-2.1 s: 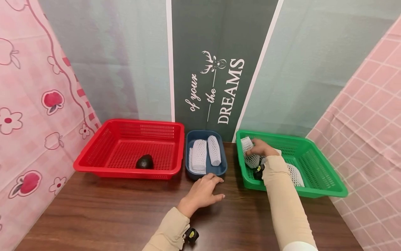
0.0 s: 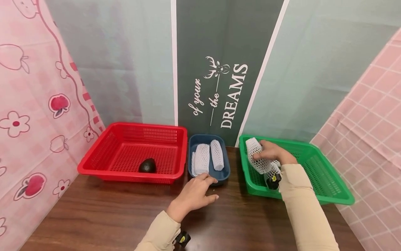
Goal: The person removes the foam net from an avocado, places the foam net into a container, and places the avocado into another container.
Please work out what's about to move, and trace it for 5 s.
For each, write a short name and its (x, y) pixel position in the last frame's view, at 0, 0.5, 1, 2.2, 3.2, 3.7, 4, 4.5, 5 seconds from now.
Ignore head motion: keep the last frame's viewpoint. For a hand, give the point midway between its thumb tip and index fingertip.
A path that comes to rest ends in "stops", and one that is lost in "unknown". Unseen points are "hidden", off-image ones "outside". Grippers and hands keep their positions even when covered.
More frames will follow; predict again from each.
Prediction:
white foam net: (258, 156) (254, 157) (247, 160) (223, 172) (213, 182) (209, 187) (206, 189) (203, 192) (200, 194)
dark green avocado: (259, 160) (257, 160) (250, 163) (228, 174) (218, 184) (214, 189) (210, 191) (207, 193) (204, 195)
left hand: (222, 192) (215, 193) (206, 194) (194, 194) (185, 196) stops
right hand: (260, 152) (257, 153) (251, 158) (229, 174) (219, 184) (215, 189) (212, 192) (209, 194) (207, 197)

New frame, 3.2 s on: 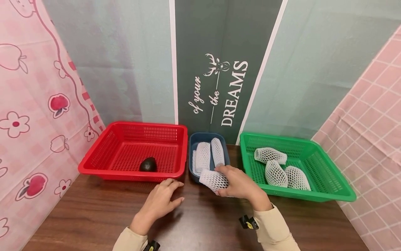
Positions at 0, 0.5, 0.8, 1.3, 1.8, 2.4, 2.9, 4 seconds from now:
white foam net: (214, 181) (210, 185) (207, 188) (204, 190) (201, 193) (203, 190) (204, 189) (209, 190)
dark green avocado: (219, 183) (215, 187) (211, 189) (208, 192) (205, 193) (208, 191) (209, 191) (212, 192)
left hand: (186, 194) (186, 196) (187, 196) (187, 194) (186, 194) (186, 194) (185, 194) (192, 186)
right hand: (220, 182) (216, 188) (213, 191) (210, 193) (208, 196) (210, 194) (211, 193) (228, 194)

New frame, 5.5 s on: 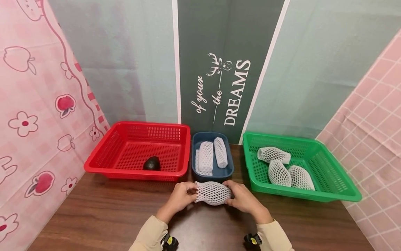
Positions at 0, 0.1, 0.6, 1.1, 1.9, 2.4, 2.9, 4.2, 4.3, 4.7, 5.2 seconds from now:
dark green avocado: (214, 193) (213, 194) (213, 194) (210, 195) (207, 195) (204, 195) (198, 194) (196, 189) stops
right hand: (229, 195) (229, 196) (228, 197) (231, 197) (230, 198) (232, 198) (235, 199) (226, 192) (225, 192) (221, 193) (220, 193)

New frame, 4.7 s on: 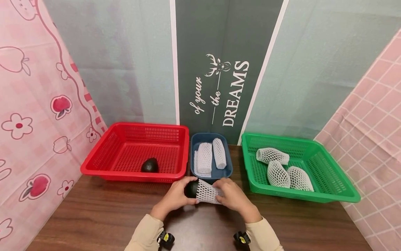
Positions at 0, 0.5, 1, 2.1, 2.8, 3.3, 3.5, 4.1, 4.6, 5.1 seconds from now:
white foam net: (207, 192) (206, 194) (210, 196) (222, 187) (222, 164) (218, 155) (218, 153) (217, 148) stops
dark green avocado: (194, 190) (194, 192) (193, 195) (186, 197) (180, 198) (174, 194) (170, 193) (169, 190) (165, 178) (163, 165)
left hand: (201, 193) (200, 196) (197, 197) (188, 201) (181, 201) (176, 198) (172, 197) (170, 194) (165, 181) (162, 167)
right hand: (220, 194) (219, 194) (224, 195) (235, 183) (232, 164) (227, 154) (227, 156) (225, 159) (215, 163) (202, 164)

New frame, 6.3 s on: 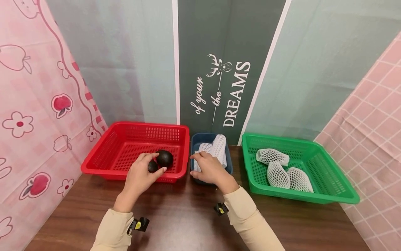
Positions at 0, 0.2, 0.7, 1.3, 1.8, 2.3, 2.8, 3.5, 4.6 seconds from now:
left hand: (164, 163) (169, 165) (181, 168) (192, 170) (198, 172) (200, 171) (206, 174) (214, 178) (230, 185)
right hand: (194, 166) (199, 166) (210, 167) (223, 166) (234, 164) (244, 161) (252, 157) (263, 151) (271, 152)

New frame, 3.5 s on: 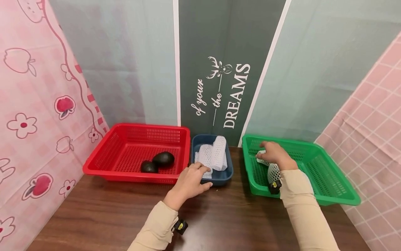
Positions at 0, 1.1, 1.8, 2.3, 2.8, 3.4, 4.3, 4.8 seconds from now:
avocado in white foam net: (268, 157) (269, 157) (271, 156) (270, 157) (270, 158) (276, 148) (270, 148) (266, 152)
left hand: (215, 179) (230, 186) (234, 191) (235, 195) (234, 196) (232, 187) (226, 185) (217, 187)
right hand: (263, 152) (271, 154) (278, 156) (277, 158) (277, 159) (282, 148) (276, 149) (272, 153)

